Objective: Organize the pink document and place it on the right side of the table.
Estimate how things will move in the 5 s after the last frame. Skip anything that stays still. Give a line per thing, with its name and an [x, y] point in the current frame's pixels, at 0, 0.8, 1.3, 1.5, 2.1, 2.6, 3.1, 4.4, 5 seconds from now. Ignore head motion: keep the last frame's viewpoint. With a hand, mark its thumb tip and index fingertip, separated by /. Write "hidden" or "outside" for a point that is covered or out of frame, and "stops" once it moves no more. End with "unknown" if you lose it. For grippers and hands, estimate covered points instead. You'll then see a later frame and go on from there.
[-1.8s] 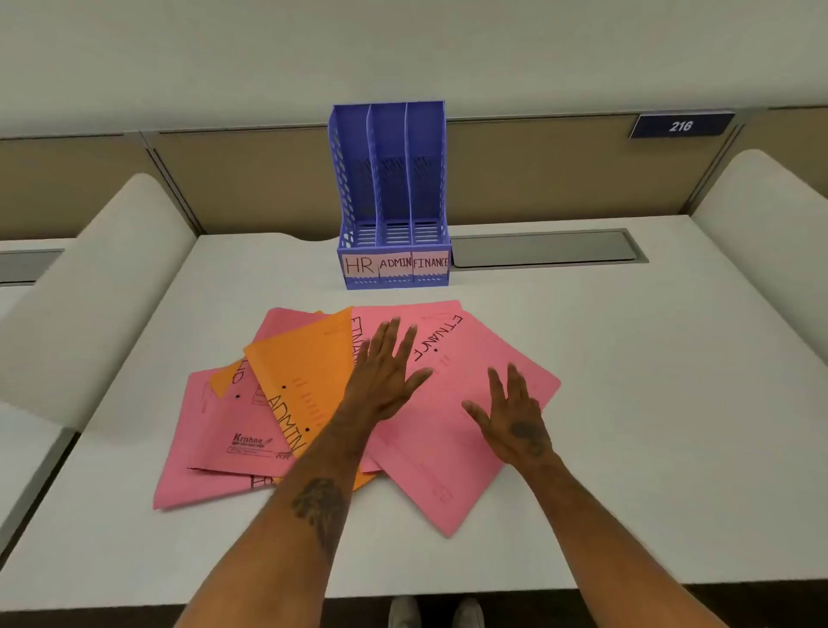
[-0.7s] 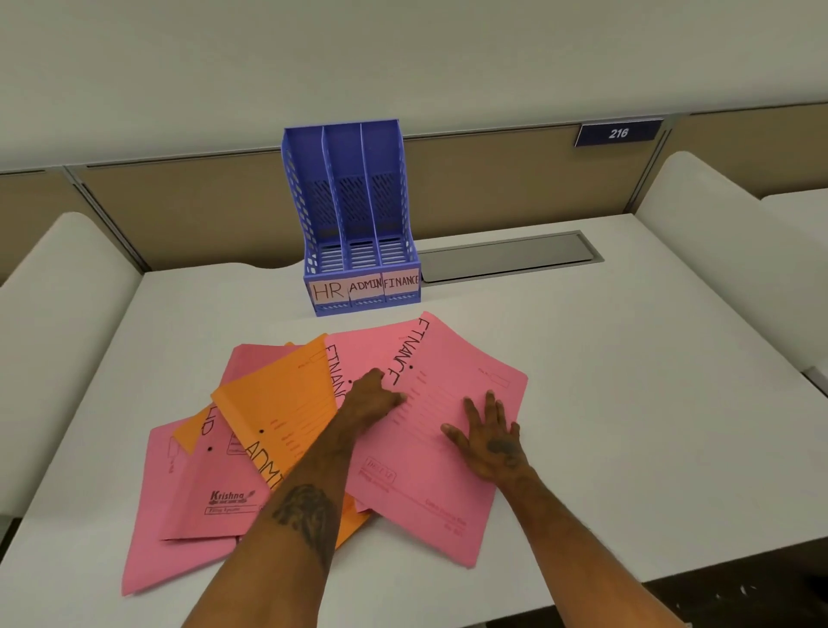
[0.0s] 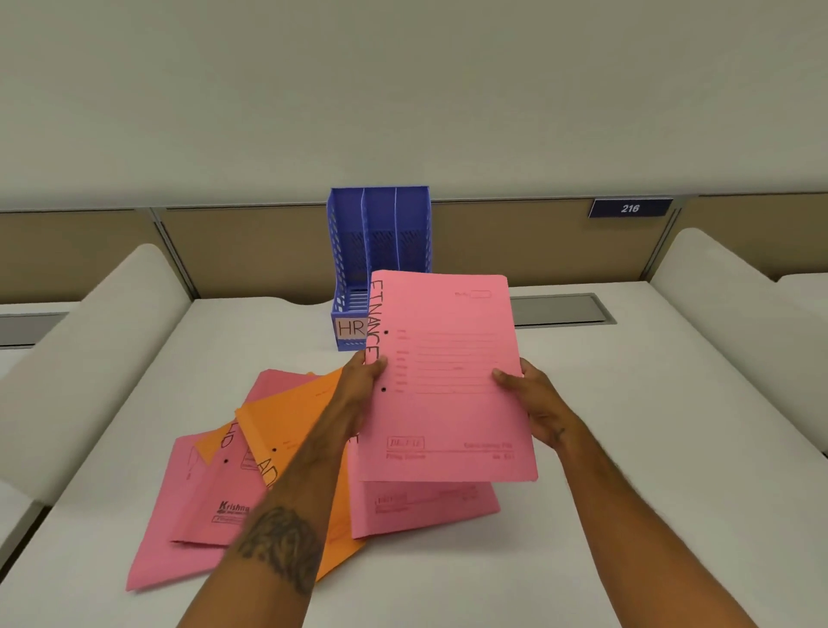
pink FINANCE folder: [444, 375] [490, 374] [495, 365] [500, 358] [504, 353] [531, 335] hidden hidden hidden
pink FINANCE folder: [420, 502] [408, 438] [403, 415] [368, 362] [414, 343] [448, 350] [485, 373] [633, 462] [616, 448]
left hand: [384, 359]/[390, 355] [386, 442]/[335, 455] [367, 408]/[336, 405] [311, 353]/[296, 346] [351, 329]/[355, 334] [387, 337]/[394, 338] [430, 363]/[426, 345] [593, 463]/[562, 449] [559, 439]/[521, 402]
right hand: [491, 372]/[491, 363] [531, 364]/[526, 356] [537, 356]/[531, 349] [542, 349]/[537, 343] [516, 346]/[510, 339] [520, 337]/[507, 337] [540, 353]/[526, 355] [678, 449]/[682, 445] [617, 413]/[629, 376]

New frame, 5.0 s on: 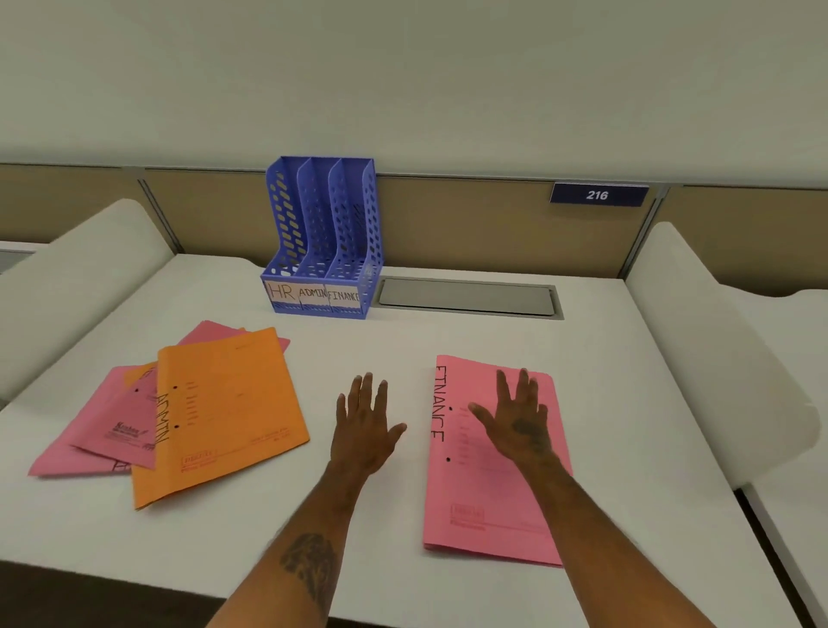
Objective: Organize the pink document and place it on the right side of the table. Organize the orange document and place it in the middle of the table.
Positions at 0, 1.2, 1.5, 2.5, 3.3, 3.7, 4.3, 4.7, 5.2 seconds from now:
orange ADMIN folder: [226, 408] [226, 408] [226, 408] [208, 390] [270, 372] [286, 377] [272, 382] [269, 383] [289, 399]
orange ADMIN folder: [136, 374] [136, 374] [136, 374] [136, 374] [136, 374] [136, 374] [136, 374] [190, 429] [210, 422]
pink Krishna HR folder: [133, 414] [133, 414] [133, 414] [133, 414] [162, 392] [130, 364] [100, 350] [83, 346] [83, 346]
left hand: [405, 418]/[380, 377] [160, 417]/[135, 380] [175, 408]/[153, 378] [153, 359]/[162, 355] [138, 411]/[104, 407] [93, 388]/[84, 396] [90, 392]/[66, 389] [136, 427]/[94, 448] [156, 443]/[112, 449]
right hand: [472, 402]/[505, 369] [234, 391]/[270, 362] [235, 386]/[269, 360] [232, 367]/[281, 361] [288, 358]/[304, 354] [303, 362]/[319, 356] [290, 366]/[303, 360] [290, 367]/[304, 359] [312, 382]/[326, 373]

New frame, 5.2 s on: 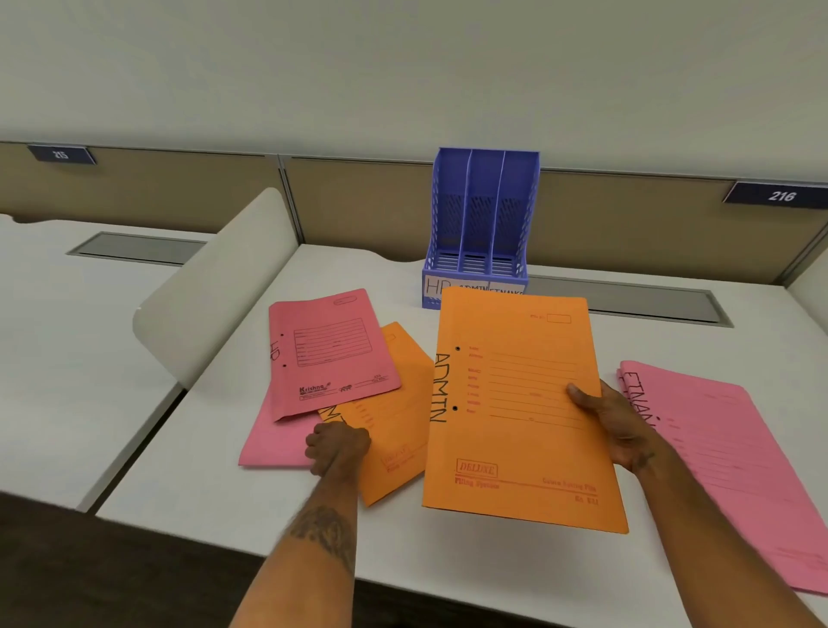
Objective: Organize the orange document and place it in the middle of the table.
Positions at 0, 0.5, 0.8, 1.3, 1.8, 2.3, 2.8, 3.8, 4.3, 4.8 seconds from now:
orange ADMIN folder: [520, 401] [535, 405] [542, 399] [624, 393] [622, 393] [561, 462] [619, 435] [531, 508] hidden hidden
orange ADMIN folder: [395, 417] [416, 412] [418, 391] [475, 369] [514, 297] [538, 335] [514, 358] [544, 398] [547, 421] [549, 432]
left hand: [368, 437]/[323, 439] [390, 441]/[338, 433] [379, 410]/[368, 408] [391, 369]/[386, 367] [409, 309]/[417, 317] [443, 324]/[444, 304] [444, 350]/[442, 325] [483, 361]/[489, 345] [495, 391]/[503, 373] [502, 403]/[509, 393]
right hand: [567, 387]/[561, 377] [584, 391]/[577, 380] [592, 387]/[583, 374] [680, 393]/[661, 382] [695, 391]/[679, 381] [629, 355]/[610, 350] [623, 347]/[586, 347] [615, 366]/[610, 375] [604, 408]/[604, 399] [608, 422]/[615, 416]

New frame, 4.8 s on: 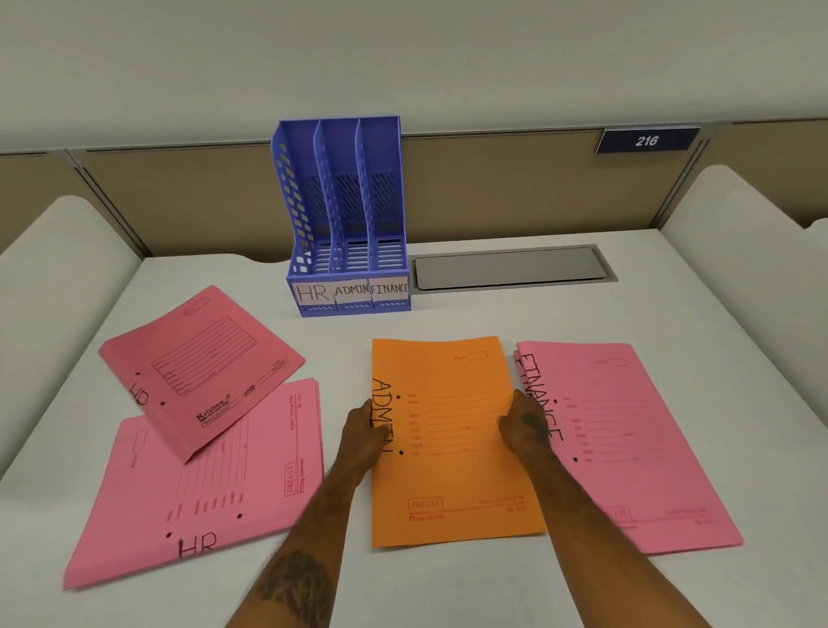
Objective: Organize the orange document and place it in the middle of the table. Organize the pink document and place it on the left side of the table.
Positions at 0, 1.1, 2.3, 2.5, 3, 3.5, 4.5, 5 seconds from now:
pink Krishna HR folder: [202, 368] [203, 366] [203, 358] [209, 358] [273, 379] [334, 361] [323, 359] [325, 355]
pink Deluxe HR folder: [207, 482] [207, 482] [207, 482] [207, 482] [207, 482] [195, 481] [164, 435] [65, 326]
left hand: [390, 424]/[398, 410] [163, 379]/[130, 381] [121, 355]/[112, 341] [109, 361]/[106, 342] [115, 397]/[138, 392] [164, 529]/[155, 553] [89, 449]/[99, 427] outside
right hand: [505, 416]/[512, 406] [260, 356]/[280, 330] [233, 342]/[274, 322] [231, 342]/[276, 327] [310, 369]/[312, 349] [374, 359]/[377, 340] [365, 352]/[367, 333] [369, 346]/[369, 328]

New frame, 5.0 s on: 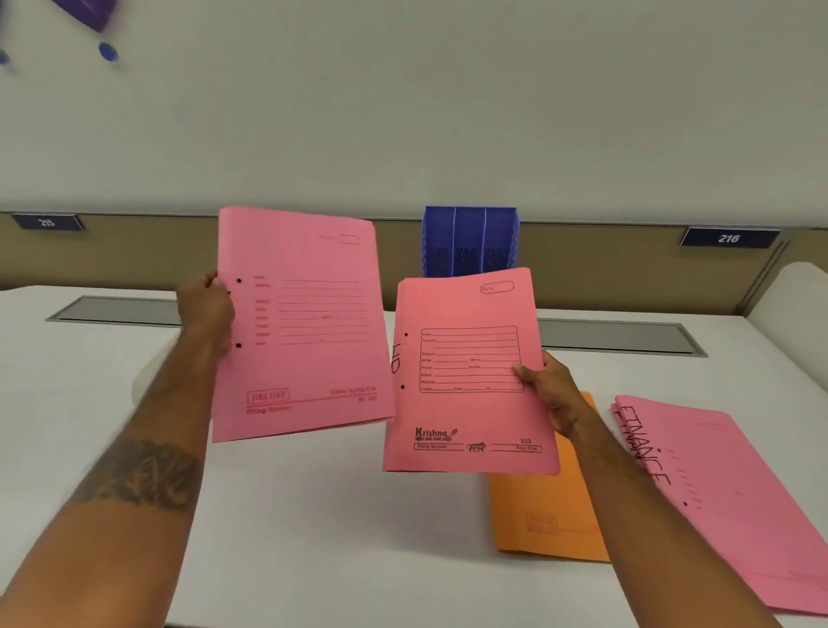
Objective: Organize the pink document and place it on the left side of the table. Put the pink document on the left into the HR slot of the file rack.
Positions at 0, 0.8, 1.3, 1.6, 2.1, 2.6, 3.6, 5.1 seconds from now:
pink Krishna HR folder: [470, 372] [501, 313] [496, 406] hidden hidden hidden [426, 457] [426, 457]
pink Deluxe HR folder: [303, 324] [429, 400] [406, 427] [412, 428] [408, 435] [409, 451] [417, 447] [442, 267]
left hand: [218, 288]/[230, 278] [377, 347]/[379, 357] [369, 359]/[359, 348] [376, 360]/[365, 355] [370, 377]/[365, 388] [363, 411]/[361, 415] [389, 428]/[372, 399] [448, 298]/[430, 263]
right hand: [513, 365]/[513, 351] [499, 357]/[482, 366] [457, 395]/[458, 389] [445, 418]/[455, 400] [443, 424]/[463, 415] [442, 444]/[465, 443] [451, 441]/[471, 434] [449, 172]/[466, 151]

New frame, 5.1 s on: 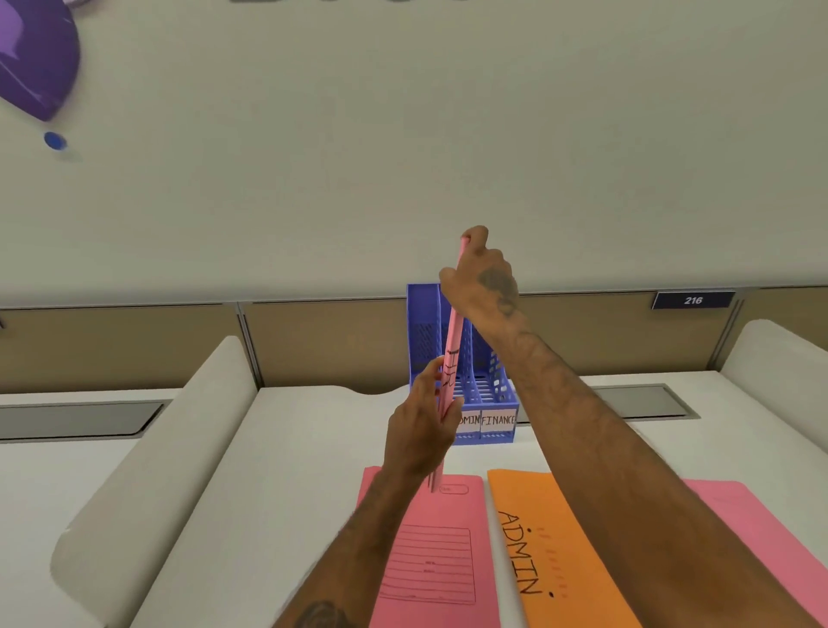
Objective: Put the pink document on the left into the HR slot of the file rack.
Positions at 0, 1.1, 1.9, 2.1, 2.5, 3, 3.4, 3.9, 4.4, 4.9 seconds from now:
pink Krishna HR folder: [433, 557] [433, 557] [433, 557] [433, 557] [433, 557] [433, 557] [433, 557] [433, 557] [433, 557] [427, 573]
pink Deluxe HR folder: [450, 363] [432, 319] [414, 340] [413, 345] [413, 347] [419, 339] [429, 334] stops
left hand: [462, 400]/[438, 360] [412, 337]/[408, 295] [407, 338]/[411, 298] [405, 338]/[410, 298] [395, 340]/[401, 299] [372, 359]/[377, 309] [367, 391]/[369, 336] [389, 487]/[380, 433] [376, 590]/[359, 528] [384, 587]/[353, 535]
right hand: [455, 267]/[471, 245] [430, 272]/[439, 250] [408, 303]/[415, 282] [407, 311]/[412, 291] [394, 316]/[414, 297] [399, 319]/[431, 287] [409, 333]/[444, 302] [419, 454]/[447, 416] [428, 573]/[460, 534] [428, 579]/[465, 546]

